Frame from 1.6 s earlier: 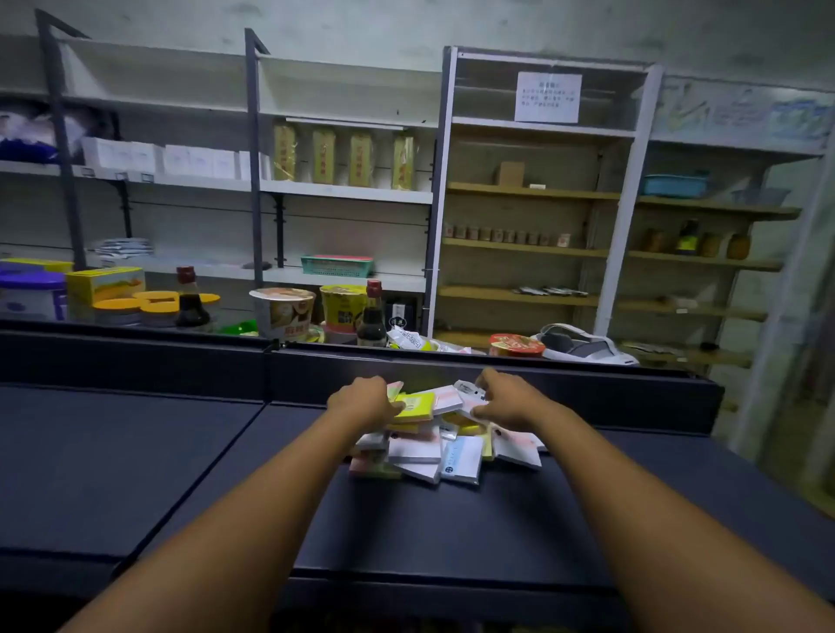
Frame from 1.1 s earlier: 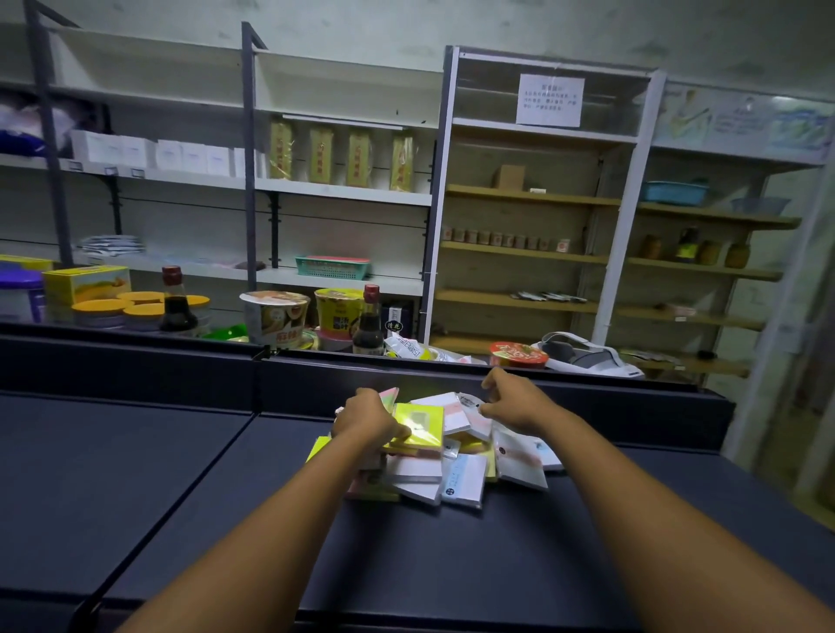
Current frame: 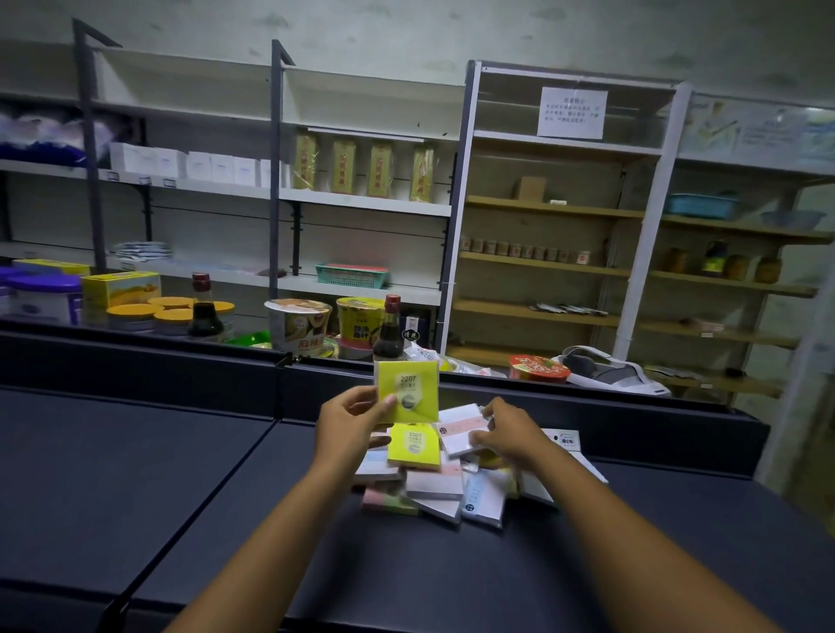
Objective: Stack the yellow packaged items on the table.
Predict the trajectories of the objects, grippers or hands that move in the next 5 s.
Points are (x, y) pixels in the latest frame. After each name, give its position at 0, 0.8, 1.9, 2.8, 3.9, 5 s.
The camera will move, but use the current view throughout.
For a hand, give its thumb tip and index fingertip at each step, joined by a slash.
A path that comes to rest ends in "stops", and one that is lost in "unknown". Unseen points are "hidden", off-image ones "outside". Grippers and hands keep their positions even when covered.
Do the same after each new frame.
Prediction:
yellow sticky note pack: (407, 390) (341, 418) (51, 539) outside outside outside
white note pack with pink band: (463, 428) (462, 418) (341, 476) outside outside outside
left hand: (393, 398)/(392, 395) (326, 432)/(316, 416) (11, 578)/outside outside outside outside
right hand: (471, 436)/(484, 416) (476, 435)/(490, 412) (373, 524)/(392, 461) outside outside outside

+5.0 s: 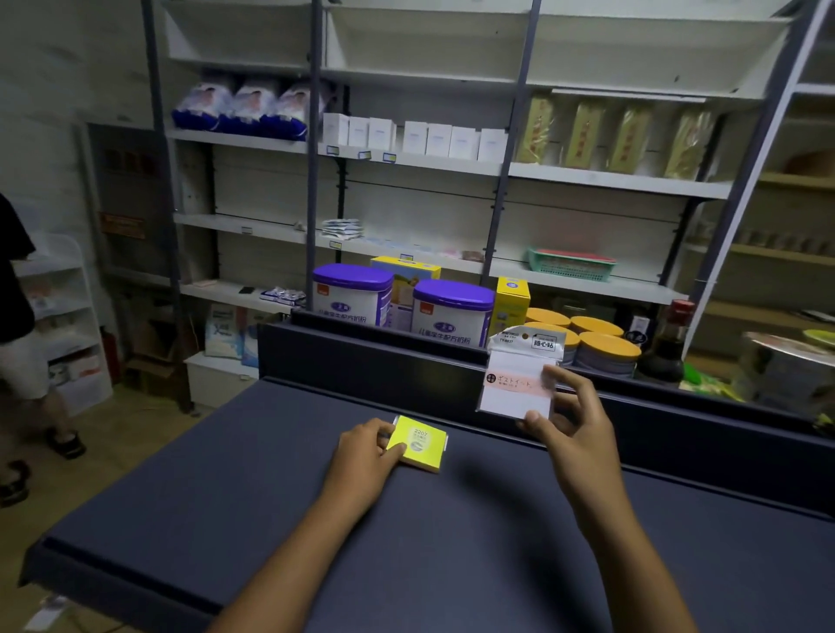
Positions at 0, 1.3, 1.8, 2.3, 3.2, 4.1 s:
white note pack with pink band: (519, 377) (520, 461) (495, 445) stops
left hand: (403, 441)/(395, 427) (413, 427)/(406, 424) (619, 487)/(602, 469) outside outside outside
right hand: (531, 413)/(545, 368) (537, 481)/(530, 460) (782, 572)/(785, 536) outside outside outside

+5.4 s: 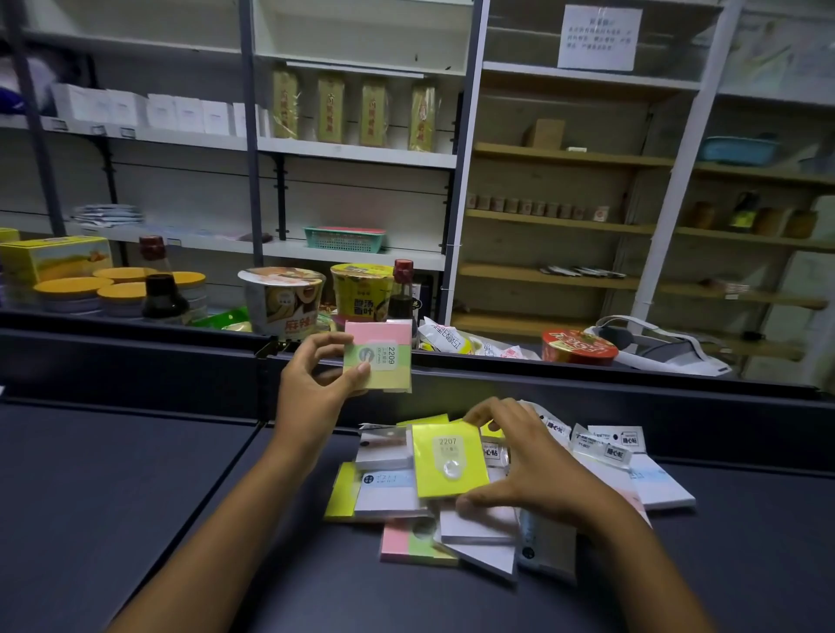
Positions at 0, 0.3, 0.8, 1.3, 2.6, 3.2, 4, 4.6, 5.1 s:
pink, green and yellow note pack: (378, 356) (357, 348) (319, 394) (64, 421) outside outside outside outside (34, 409)
yellow sticky note pack: (450, 458) (464, 415) (453, 418) (297, 425) outside outside outside stops
left hand: (366, 364)/(352, 343) (344, 356)/(324, 332) (308, 410)/(282, 382) outside outside outside outside outside outside
right hand: (455, 506)/(462, 427) (472, 459)/(482, 383) (468, 463)/(476, 382) (292, 480)/(300, 383) outside outside outside outside/(48, 369) (41, 399)/(104, 374)

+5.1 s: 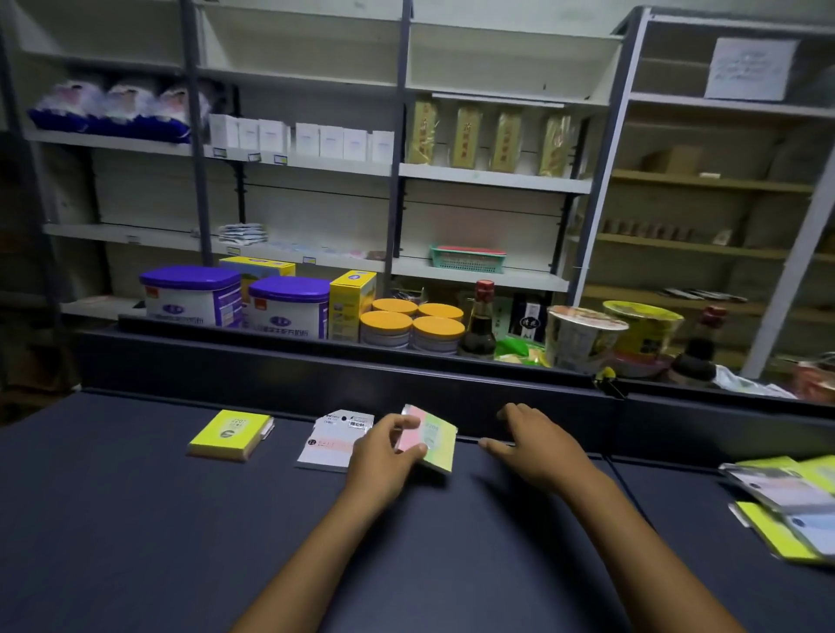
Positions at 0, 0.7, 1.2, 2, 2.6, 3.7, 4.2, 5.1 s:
pink, green and yellow note pack: (428, 439) (438, 459) stops
white note pack with pink band and bent tab: (783, 488) (783, 488) (783, 488) (783, 488) (783, 488) outside outside outside
left hand: (425, 445)/(419, 422) (434, 458)/(422, 440) (513, 490)/(490, 470) outside (828, 509)/(788, 490) outside/(826, 423) outside outside/(818, 431)
right hand: (478, 434)/(497, 410) (474, 453)/(490, 430) (585, 496)/(594, 457) outside outside outside outside outside

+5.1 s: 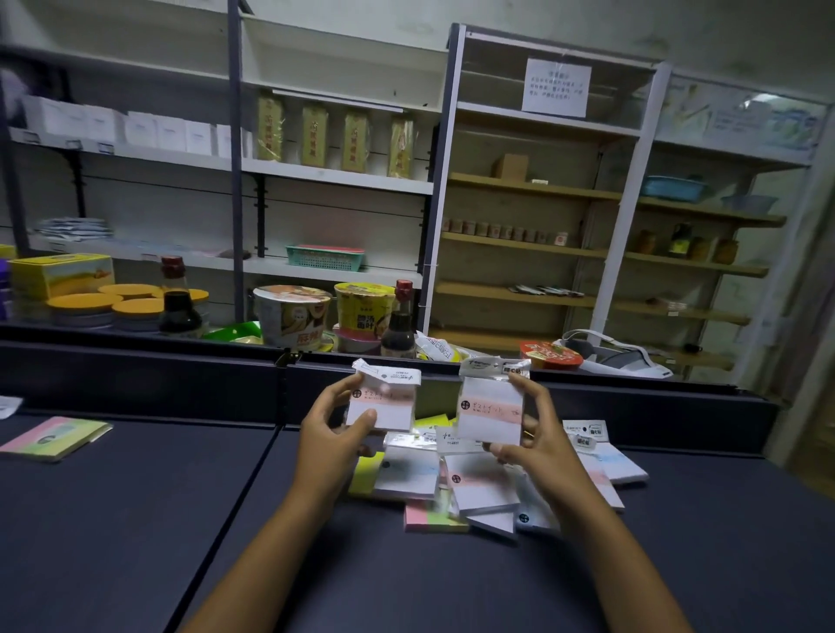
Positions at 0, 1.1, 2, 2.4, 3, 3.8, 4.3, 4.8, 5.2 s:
white note pack with pink band and bent tab: (384, 398) outside outside outside outside outside stops
white note pack with pink band: (491, 405) (137, 397) (47, 361) (36, 347) (51, 350) (7, 414) (9, 424) outside outside
left hand: (373, 413)/(365, 376) outside outside outside outside outside outside outside (102, 438)/(130, 411)
right hand: (494, 452)/(506, 382) (116, 444)/(119, 364) outside outside outside outside outside (42, 415)/(88, 391) (212, 474)/(265, 449)

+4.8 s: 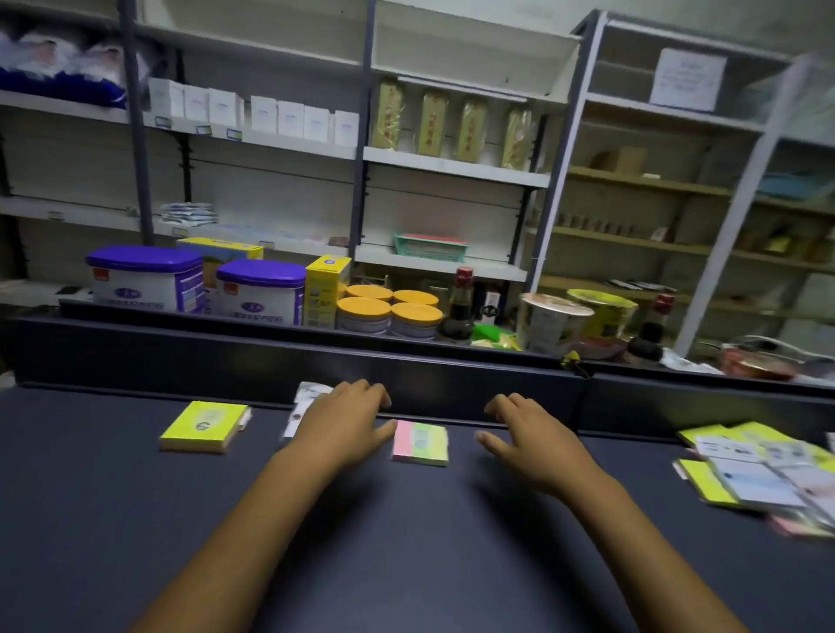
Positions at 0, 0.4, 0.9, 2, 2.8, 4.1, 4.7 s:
white note pack with blue band: (753, 479) (753, 479) (753, 479) (759, 479) (782, 445) (782, 435) (829, 530)
white note pack with pink band: (815, 486) (815, 486) (815, 486) (820, 491) (828, 491) outside outside
left hand: (399, 415)/(392, 395) (617, 458)/(593, 430) outside/(827, 511) (789, 512)/(731, 461) (801, 495)/(775, 430) (805, 478)/(765, 402) outside/(823, 490)
right hand: (476, 426)/(484, 403) (706, 492)/(711, 467) outside outside outside outside outside

